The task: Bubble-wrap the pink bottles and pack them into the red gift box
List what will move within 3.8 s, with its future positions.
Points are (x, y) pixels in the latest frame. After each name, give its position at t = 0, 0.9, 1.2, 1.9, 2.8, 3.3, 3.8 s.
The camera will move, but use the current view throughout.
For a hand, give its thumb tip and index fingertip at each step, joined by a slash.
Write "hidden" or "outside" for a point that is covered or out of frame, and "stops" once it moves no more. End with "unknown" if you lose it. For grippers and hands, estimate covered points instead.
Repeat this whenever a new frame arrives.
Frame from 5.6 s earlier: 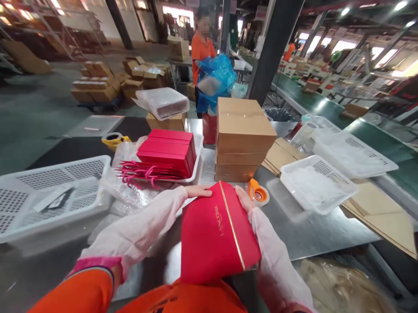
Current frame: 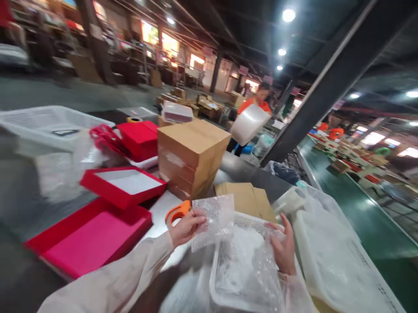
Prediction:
small bubble wrap pouch: (214, 219) (10, 142) (51, 136) (37, 115) outside (4, 104) (37, 92)
large bubble wrap pouch: (266, 274) (21, 180) (50, 170) outside outside outside outside
left hand: (207, 218)/(203, 216) (28, 146)/(20, 158) (50, 134)/(44, 142) (56, 111)/(53, 114) outside (28, 112)/(37, 114) outside/(17, 123)
right hand: (270, 231)/(272, 221) (21, 160)/(48, 155) (52, 167)/(55, 167) (22, 126)/(35, 137) outside (10, 129)/(34, 144) (31, 120)/(50, 135)

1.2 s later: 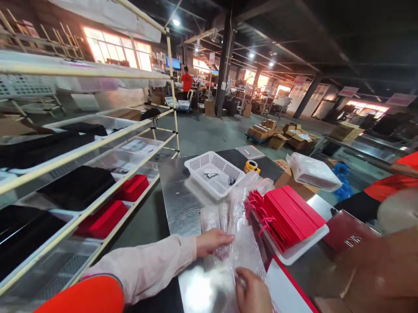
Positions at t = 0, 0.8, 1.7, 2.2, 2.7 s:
small bubble wrap pouch: (243, 248) (227, 203) (203, 196) (205, 180) (218, 164)
large bubble wrap pouch: (229, 285) (199, 224) (178, 213) (185, 229) (198, 210)
left hand: (238, 237)/(229, 242) (217, 173)/(215, 175) (200, 203)/(198, 204) (211, 183)/(214, 184) (204, 196)/(208, 199)
right hand: (231, 281)/(229, 275) (213, 208)/(215, 216) (206, 202)/(207, 211) (214, 224)/(218, 233) (225, 212)/(225, 220)

